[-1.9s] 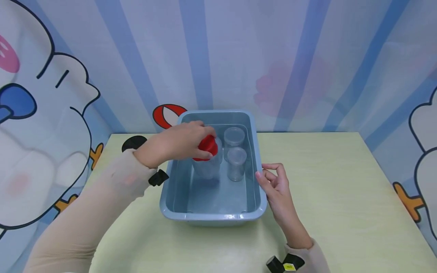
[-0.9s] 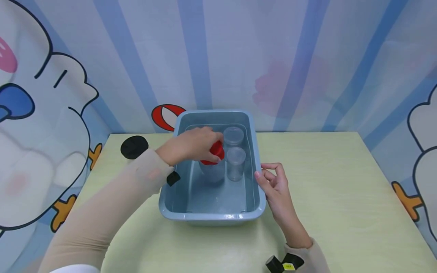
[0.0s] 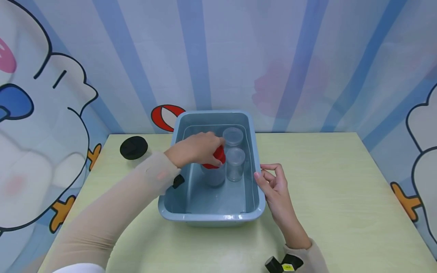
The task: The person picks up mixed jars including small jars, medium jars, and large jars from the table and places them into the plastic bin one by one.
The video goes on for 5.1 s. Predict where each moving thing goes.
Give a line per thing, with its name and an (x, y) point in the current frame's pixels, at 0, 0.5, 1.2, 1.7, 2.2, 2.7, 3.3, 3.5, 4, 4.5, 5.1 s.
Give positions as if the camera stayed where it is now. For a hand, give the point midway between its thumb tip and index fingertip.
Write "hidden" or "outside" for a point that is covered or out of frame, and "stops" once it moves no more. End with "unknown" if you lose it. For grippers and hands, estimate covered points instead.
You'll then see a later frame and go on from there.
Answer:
left hand: (220, 157) (221, 159) (221, 160) (221, 160) (219, 160) (218, 155) (214, 147) (212, 147) (205, 144) (196, 142) (186, 140)

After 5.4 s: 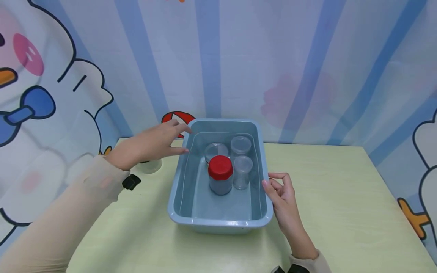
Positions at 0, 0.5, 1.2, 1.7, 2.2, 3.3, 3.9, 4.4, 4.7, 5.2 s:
left hand: (190, 143) (181, 140) (174, 140) (170, 141) (169, 143) (162, 144) (159, 145) stops

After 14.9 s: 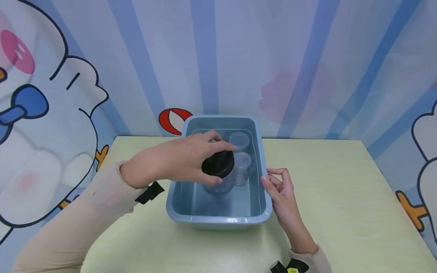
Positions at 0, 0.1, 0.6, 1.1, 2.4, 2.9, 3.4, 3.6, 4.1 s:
clear jar with black lid: (218, 171) (219, 171) (226, 175) (230, 177) (237, 186) (237, 189) (237, 193) stops
left hand: (228, 163) (229, 164) (235, 168) (239, 170) (246, 179) (245, 181) (245, 186) (244, 187) (243, 190)

